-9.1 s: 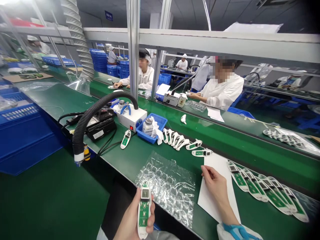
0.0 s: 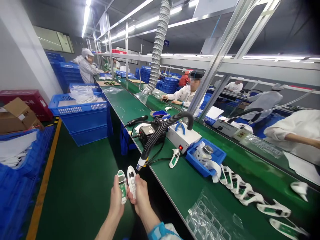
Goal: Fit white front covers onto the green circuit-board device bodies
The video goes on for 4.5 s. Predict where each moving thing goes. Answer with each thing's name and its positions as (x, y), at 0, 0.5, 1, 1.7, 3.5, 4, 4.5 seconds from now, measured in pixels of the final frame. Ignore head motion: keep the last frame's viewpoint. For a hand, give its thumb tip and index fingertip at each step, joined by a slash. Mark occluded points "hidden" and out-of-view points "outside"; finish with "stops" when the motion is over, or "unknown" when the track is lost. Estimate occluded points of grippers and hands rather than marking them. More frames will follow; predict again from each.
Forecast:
green circuit-board device body: (122, 187) (133, 192) (151, 221) (163, 228) hidden hidden hidden
white front cover: (132, 182) (154, 207) outside outside outside outside outside
left hand: (119, 175)/(126, 187) (132, 178)/(139, 186) (151, 205)/(156, 210) (165, 214)/(165, 213) unknown
right hand: (137, 171)/(128, 181) (163, 196)/(148, 201) (190, 239)/(170, 235) outside outside outside outside

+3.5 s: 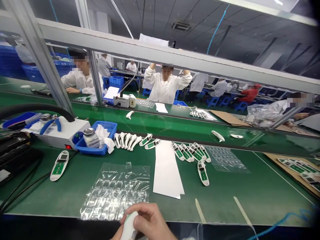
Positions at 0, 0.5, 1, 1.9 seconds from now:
white front cover: (130, 227) (127, 221) (125, 216) (122, 222)
right hand: (134, 217)/(127, 213) (161, 167)/(159, 168) (162, 166)/(160, 168) (129, 202)/(130, 210)

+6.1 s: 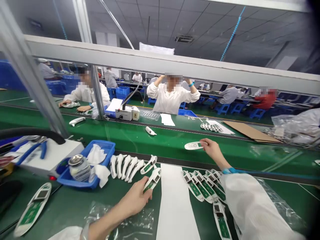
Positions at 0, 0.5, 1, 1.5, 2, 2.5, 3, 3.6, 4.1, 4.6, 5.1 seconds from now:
green circuit-board device body: (153, 181) outside outside outside outside outside hidden hidden outside hidden hidden
right hand: (200, 143)/(199, 144) outside outside outside outside outside outside unknown

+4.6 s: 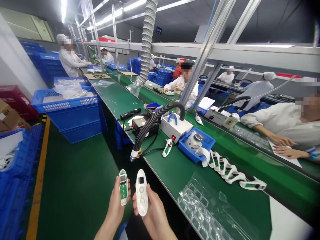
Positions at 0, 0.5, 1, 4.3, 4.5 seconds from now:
green circuit-board device body: (123, 187) (128, 184) (138, 196) hidden hidden
white front cover: (142, 192) (159, 206) (167, 215) hidden hidden
left hand: (121, 175)/(129, 180) (127, 173)/(134, 178) (138, 185)/(143, 187) unknown
right hand: (148, 182)/(137, 191) (167, 199)/(152, 196) (175, 206)/(159, 202) outside outside

